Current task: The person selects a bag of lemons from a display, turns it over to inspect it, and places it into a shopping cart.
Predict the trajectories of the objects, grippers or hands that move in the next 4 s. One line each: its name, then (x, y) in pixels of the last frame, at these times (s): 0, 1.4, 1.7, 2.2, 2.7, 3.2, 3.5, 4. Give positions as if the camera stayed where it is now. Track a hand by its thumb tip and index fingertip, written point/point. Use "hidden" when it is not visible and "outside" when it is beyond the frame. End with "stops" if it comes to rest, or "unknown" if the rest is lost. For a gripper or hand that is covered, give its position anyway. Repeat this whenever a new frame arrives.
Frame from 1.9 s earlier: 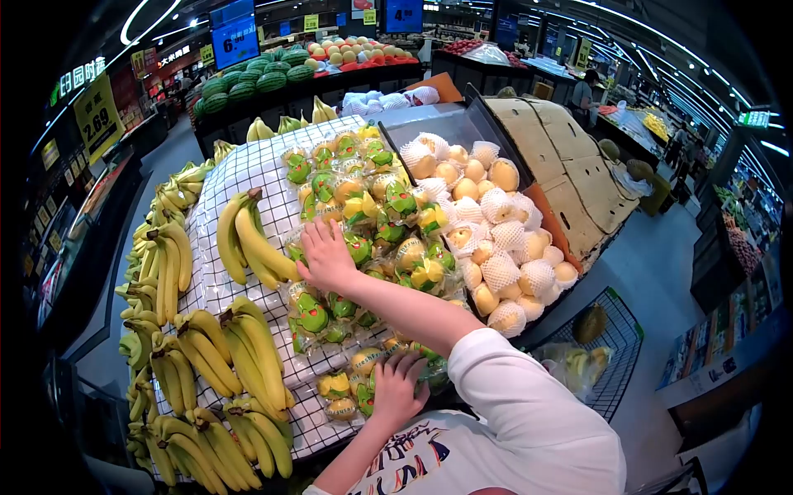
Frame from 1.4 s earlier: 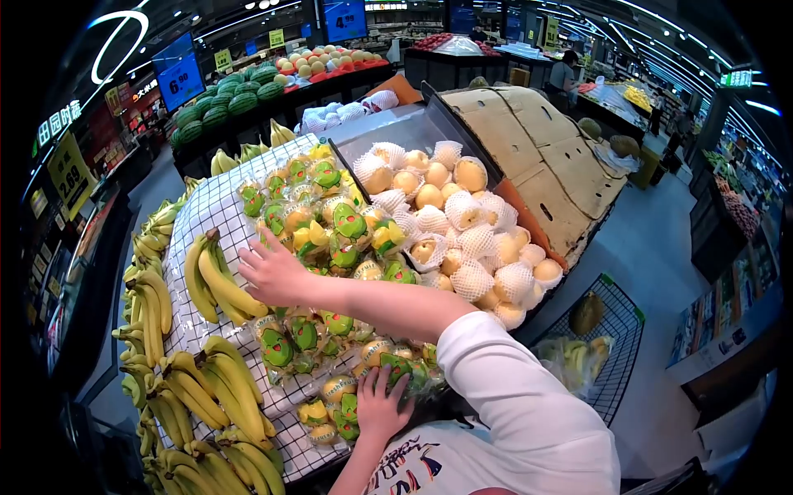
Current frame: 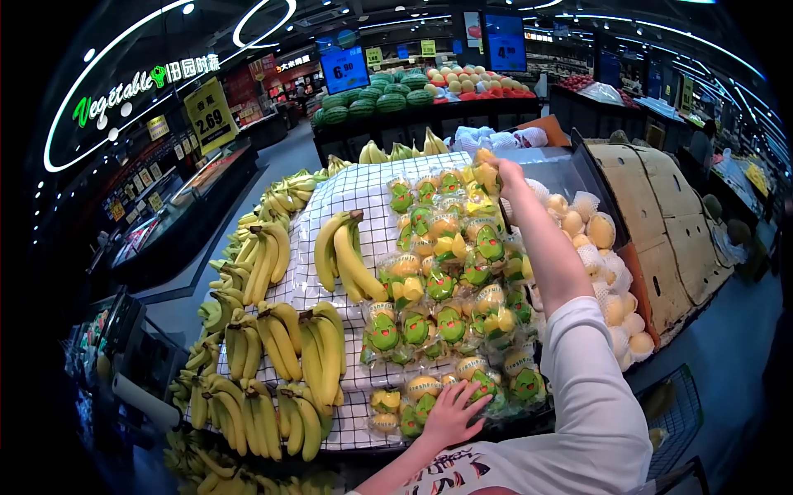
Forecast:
clear FreshFruit bag of two lemons: (486, 173) (513, 371) (503, 374) (496, 380) (495, 381) (516, 387) (521, 396) (519, 390)
left hand: (483, 418)/(490, 396) (488, 424)/(491, 404) (482, 415)/(489, 407) (481, 429)/(487, 413) (479, 426)/(484, 409) (494, 429)/(502, 426) (505, 432)/(509, 432) (499, 433)/(500, 430)
right hand: (487, 159)/(486, 162) (546, 366)/(510, 329) (552, 352)/(499, 330) (546, 356)/(491, 342) (534, 372)/(495, 351) (548, 375)/(506, 360) (555, 391)/(516, 365) (562, 367)/(524, 351)

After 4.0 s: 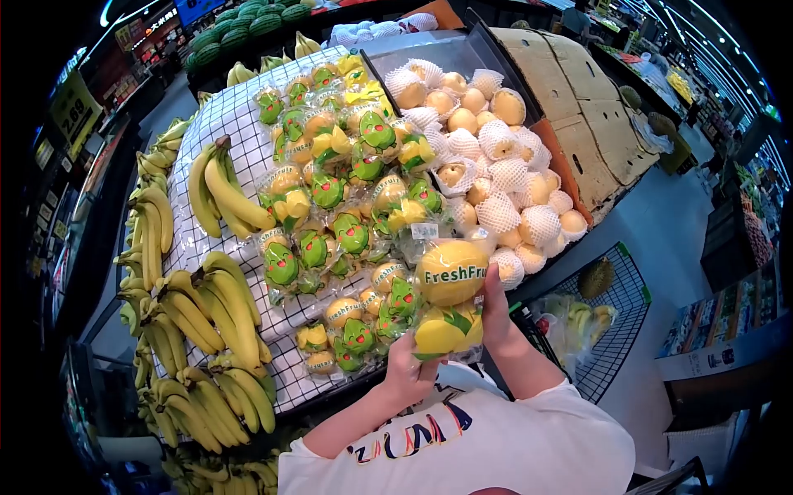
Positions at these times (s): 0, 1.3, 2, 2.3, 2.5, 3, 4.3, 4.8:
clear FreshFruit bag of two lemons: (450, 296) (483, 312) (492, 314) (489, 313) (481, 309) (442, 298) (426, 302) (470, 286)
left hand: (441, 352)/(441, 349) (462, 356)/(484, 344) (467, 359)/(493, 350) (465, 358)/(488, 349) (458, 354)/(480, 343) (444, 349)/(409, 310) (427, 339)/(396, 309) (417, 354)/(401, 335)
right hand: (496, 262)/(442, 249) (522, 280)/(438, 263) (526, 279)/(442, 251) (532, 280)/(449, 264) (522, 274)/(452, 277) (482, 256)/(415, 249) (451, 318)/(425, 250) (504, 261)/(442, 254)

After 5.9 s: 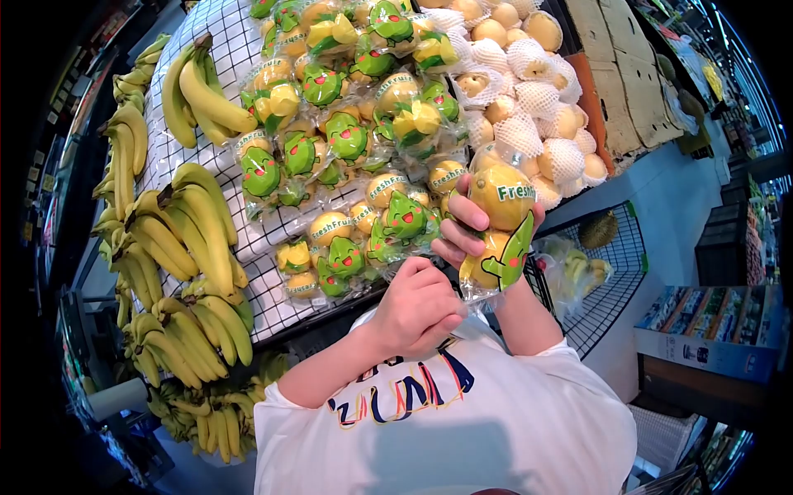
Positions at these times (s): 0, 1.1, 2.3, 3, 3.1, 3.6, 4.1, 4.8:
clear FreshFruit bag of two lemons: (498, 226) (494, 233) (454, 272) (424, 286) (411, 289) (343, 294) (354, 297) (572, 366)
left hand: (464, 320)/(458, 316) (458, 334)/(463, 331) (385, 238)/(391, 259) (369, 278)/(365, 284) (358, 286)/(354, 289) (340, 341)/(364, 285) (382, 331)/(372, 294) (531, 406)/(546, 379)
right hand: (547, 206)/(464, 176) (545, 216)/(458, 192) (494, 272)/(416, 241) (457, 277)/(384, 256) (445, 276)/(371, 255) (342, 303)/(334, 244) (343, 332)/(369, 261) (573, 371)/(569, 346)

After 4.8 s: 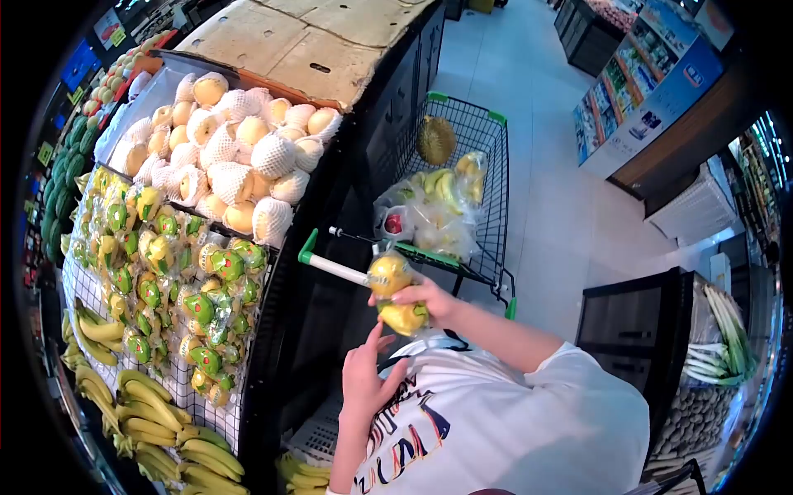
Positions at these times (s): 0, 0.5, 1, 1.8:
clear FreshFruit bag of two lemons: (396, 293) (522, 279) (511, 278) (436, 200)
left hand: (402, 362)/(380, 330) (443, 289)/(432, 296) (400, 201)/(402, 196) (400, 180)/(406, 172)
right hand: (395, 300)/(376, 280) (529, 278)/(508, 273) (516, 275)/(508, 268) (437, 191)/(436, 199)

